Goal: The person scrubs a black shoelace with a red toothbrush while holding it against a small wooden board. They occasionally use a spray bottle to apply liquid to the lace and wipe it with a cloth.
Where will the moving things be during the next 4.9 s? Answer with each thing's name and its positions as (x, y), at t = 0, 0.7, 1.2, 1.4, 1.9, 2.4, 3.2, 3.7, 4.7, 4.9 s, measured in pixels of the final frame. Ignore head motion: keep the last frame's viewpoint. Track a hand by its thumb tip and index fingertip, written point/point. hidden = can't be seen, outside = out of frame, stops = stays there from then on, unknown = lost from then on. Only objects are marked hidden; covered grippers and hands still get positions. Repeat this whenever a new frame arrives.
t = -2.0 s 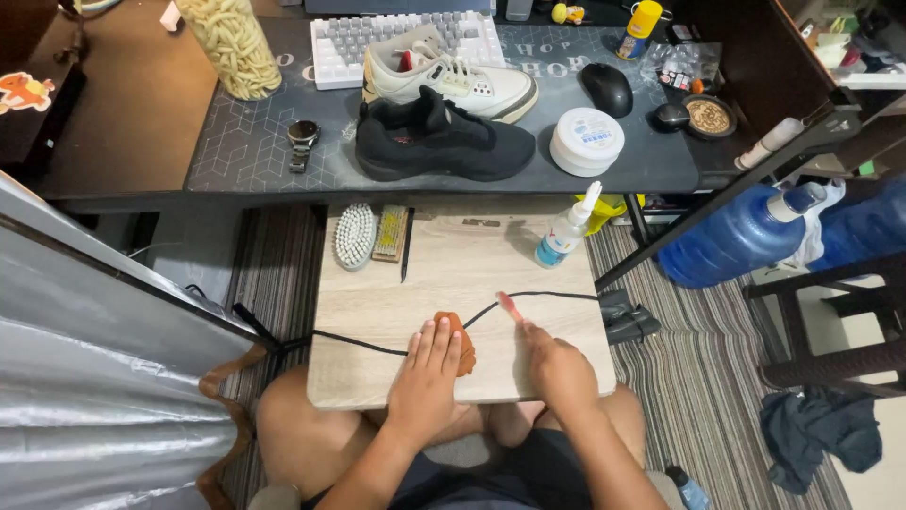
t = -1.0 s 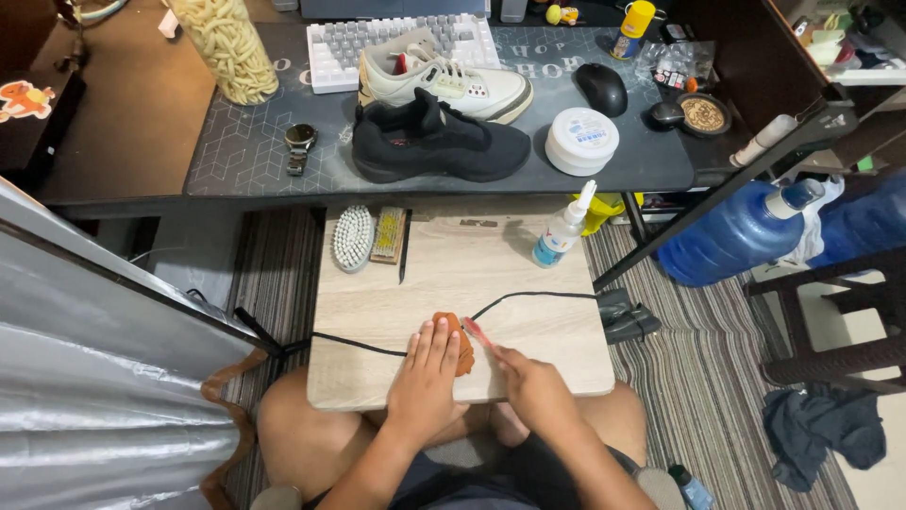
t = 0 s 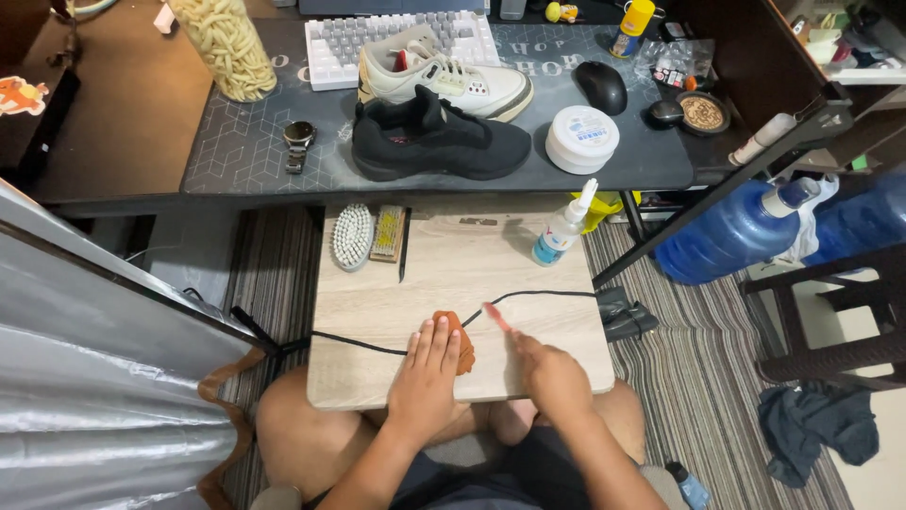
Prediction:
red toothbrush: (503, 323) (501, 324) (484, 340) (493, 330) (484, 340) (512, 315) (513, 315) (503, 323) (496, 328) (498, 329)
left hand: (462, 393)/(455, 330) (464, 399)/(455, 330) (463, 401)/(455, 330) (465, 402)/(455, 330) (463, 398)/(455, 330) (467, 395)/(455, 330) (467, 398)/(455, 330) (467, 400)/(455, 331) (470, 375)/(454, 329) (466, 363)/(450, 325)
right hand: (526, 355)/(516, 339) (521, 350)/(517, 340) (505, 367)/(496, 354) (514, 356)/(509, 347) (511, 367)/(499, 354) (530, 343)/(525, 329) (533, 343)/(527, 331) (522, 353)/(518, 340) (518, 358)/(511, 346) (518, 357)/(513, 345)

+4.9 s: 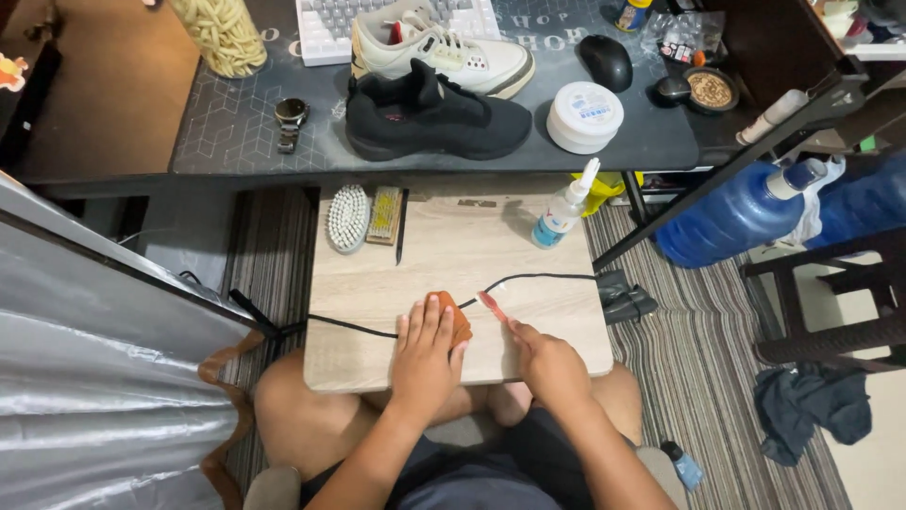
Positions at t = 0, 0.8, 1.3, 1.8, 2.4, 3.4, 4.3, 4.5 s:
red toothbrush: (498, 312) (491, 313) (507, 301) (489, 313) (481, 323) (500, 308) (502, 302) (491, 312)
right hand: (518, 340)/(513, 328) (511, 344)/(504, 328) (529, 339)/(523, 318) (506, 342)/(503, 329) (503, 351)/(495, 337) (516, 334)/(513, 324) (521, 329)/(515, 320) (512, 338)/(504, 330)

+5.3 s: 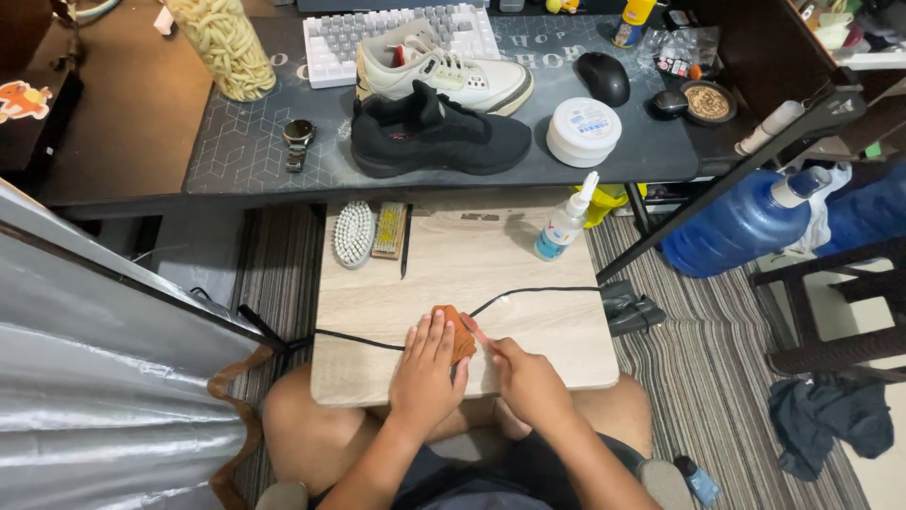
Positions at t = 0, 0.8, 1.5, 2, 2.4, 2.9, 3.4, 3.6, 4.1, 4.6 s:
red toothbrush: (481, 336) (485, 326) (487, 328) (491, 326) (487, 327) (492, 325) (501, 314) (483, 324) (497, 318) (482, 336)
right hand: (501, 361)/(494, 349) (506, 351)/(501, 341) (506, 352)/(501, 342) (510, 352)/(504, 344) (507, 351)/(504, 341) (511, 352)/(506, 340) (519, 341)/(516, 329) (503, 353)/(497, 343) (515, 344)/(514, 333) (501, 362)/(496, 352)

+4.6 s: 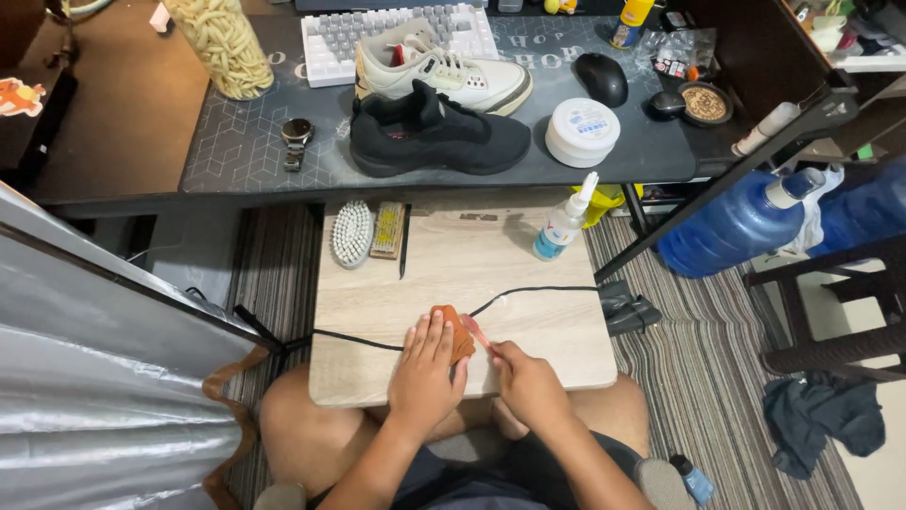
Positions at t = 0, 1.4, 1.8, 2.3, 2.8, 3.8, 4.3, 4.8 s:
red toothbrush: (481, 336) (499, 318) (493, 322) (488, 326) (512, 316) (483, 326) (509, 311) (484, 328)
right hand: (501, 362)/(495, 352) (516, 345)/(514, 338) (512, 346)/(510, 338) (507, 354)/(504, 344) (528, 342)/(527, 332) (501, 353)/(500, 342) (526, 336)/(526, 329) (502, 352)/(500, 344)

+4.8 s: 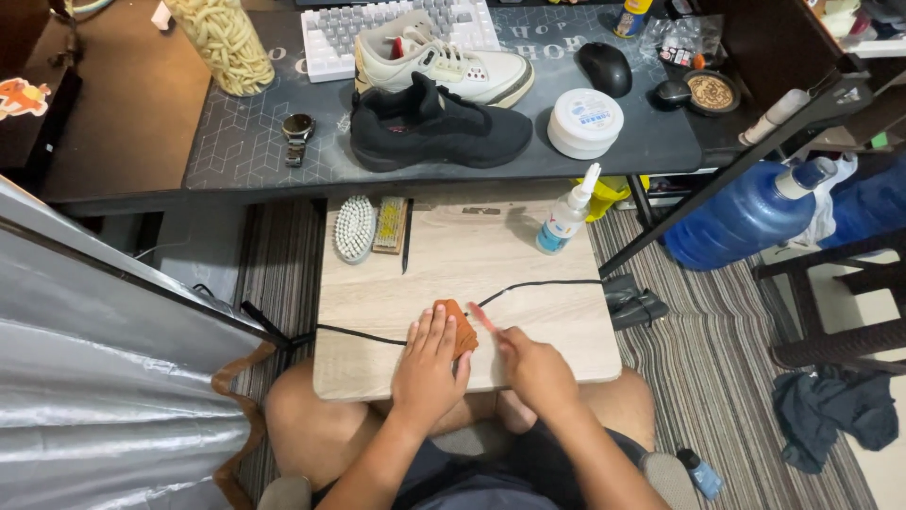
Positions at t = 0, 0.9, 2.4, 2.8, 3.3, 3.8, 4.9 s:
red toothbrush: (487, 323) (509, 310) (507, 310) (492, 319) (486, 327) (507, 312) (503, 314)
right hand: (505, 347)/(503, 339) (526, 335)/(525, 327) (523, 336)/(526, 330) (510, 344)/(510, 334) (503, 351)/(498, 343) (523, 338)/(523, 332) (520, 337)/(518, 329)

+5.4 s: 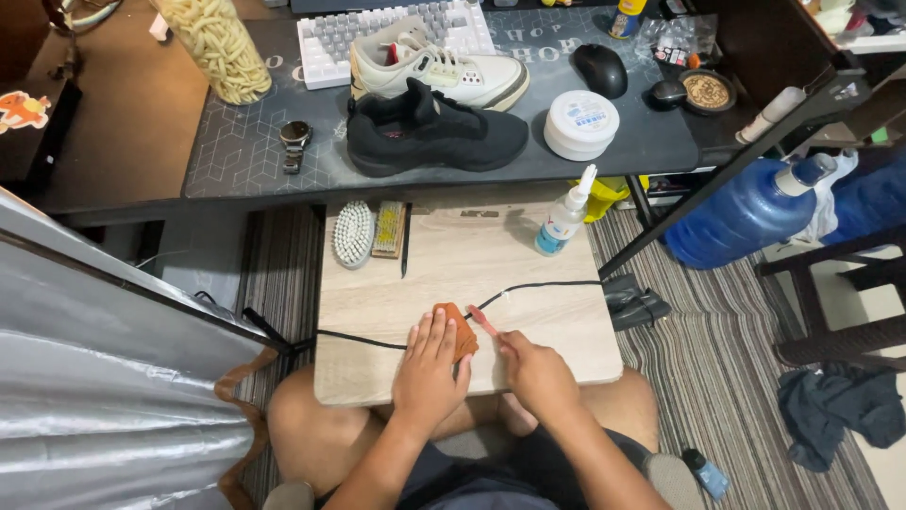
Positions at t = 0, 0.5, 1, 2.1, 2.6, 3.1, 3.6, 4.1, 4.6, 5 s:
red toothbrush: (487, 326) (498, 314) (512, 309) (485, 326) (494, 319) (510, 307) (493, 318) (488, 327) (507, 311) (499, 314)
right hand: (507, 351)/(505, 341) (516, 342)/(515, 334) (528, 336)/(528, 327) (505, 351)/(502, 341) (515, 344)/(513, 337) (525, 331)/(528, 322) (512, 344)/(512, 335) (506, 350)/(502, 344) (524, 338)/(524, 330) (517, 341)/(516, 332)

